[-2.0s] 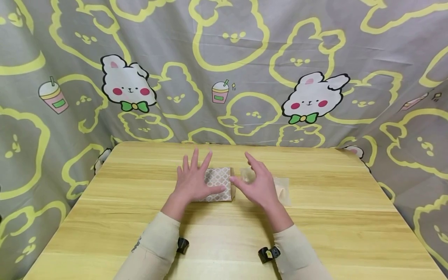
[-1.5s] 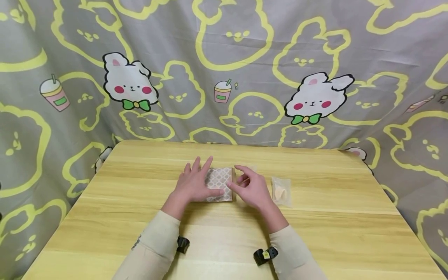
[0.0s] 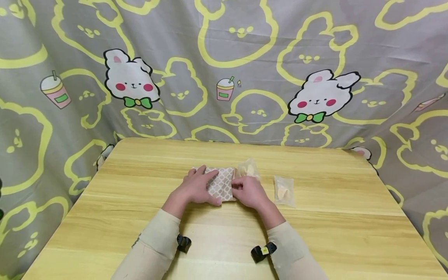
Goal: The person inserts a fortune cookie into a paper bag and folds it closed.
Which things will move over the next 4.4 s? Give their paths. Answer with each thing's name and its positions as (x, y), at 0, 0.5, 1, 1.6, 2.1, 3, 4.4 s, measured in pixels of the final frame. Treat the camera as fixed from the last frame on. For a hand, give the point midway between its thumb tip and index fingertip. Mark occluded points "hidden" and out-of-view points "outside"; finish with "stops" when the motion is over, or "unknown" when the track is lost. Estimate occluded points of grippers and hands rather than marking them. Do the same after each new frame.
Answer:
right hand: (231, 191) (235, 194) (230, 197) (234, 196) (227, 184) (235, 183) (252, 170)

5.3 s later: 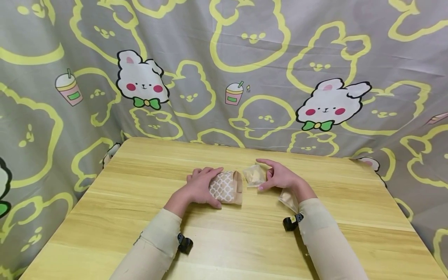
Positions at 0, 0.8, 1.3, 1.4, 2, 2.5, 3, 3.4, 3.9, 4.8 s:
wrapped fortune cookie: (254, 176) (255, 177) (256, 176) (256, 175) (255, 172) (253, 178) (251, 187) (248, 187) (246, 187) (242, 187)
right hand: (258, 175) (258, 177) (259, 176) (259, 176) (260, 173) (257, 180) (253, 188) (251, 190) (248, 190) (242, 191)

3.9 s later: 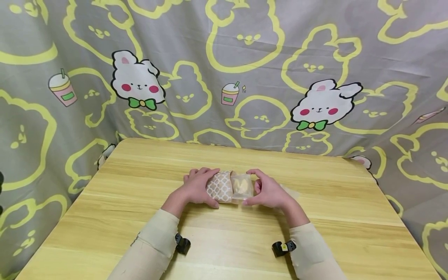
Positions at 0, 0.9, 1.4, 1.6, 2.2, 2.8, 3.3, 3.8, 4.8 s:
right hand: (244, 189) (239, 190) (240, 188) (240, 188) (236, 190) (235, 193) (231, 192) (231, 188) (252, 187)

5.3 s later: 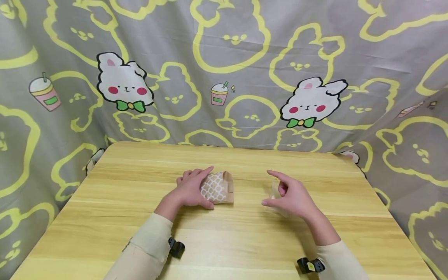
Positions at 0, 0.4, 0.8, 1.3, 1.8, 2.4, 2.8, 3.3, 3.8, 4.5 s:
wrapped fortune cookie: (276, 192) (276, 192) (276, 192) (276, 192) (276, 192) (279, 200) (280, 202) (275, 199) (264, 192) (245, 189)
right hand: (265, 188) (276, 195) (282, 201) (284, 202) (284, 203) (284, 205) (286, 204) (282, 201) (272, 194) (251, 191)

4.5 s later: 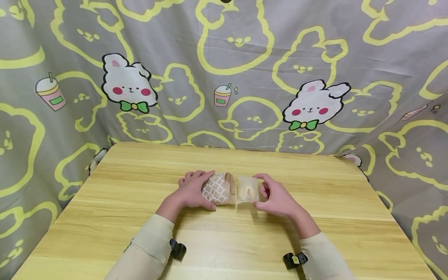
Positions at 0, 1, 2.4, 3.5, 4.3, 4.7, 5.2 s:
wrapped fortune cookie: (249, 190) (239, 188) (232, 189) (231, 189) (229, 189) (229, 188) hidden
right hand: (253, 192) (245, 189) (232, 188) (238, 192) (232, 192) (228, 193) (227, 191)

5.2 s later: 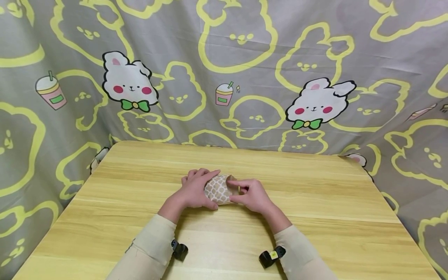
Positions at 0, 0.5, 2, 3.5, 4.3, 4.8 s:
patterned paper bag: (216, 190) (217, 190) (217, 203) (231, 202) (232, 196) (233, 197)
left hand: (219, 190) (220, 190) (215, 179) (223, 179) (227, 186) (232, 186)
right hand: (228, 192) (228, 191) (246, 185) (245, 185) stops

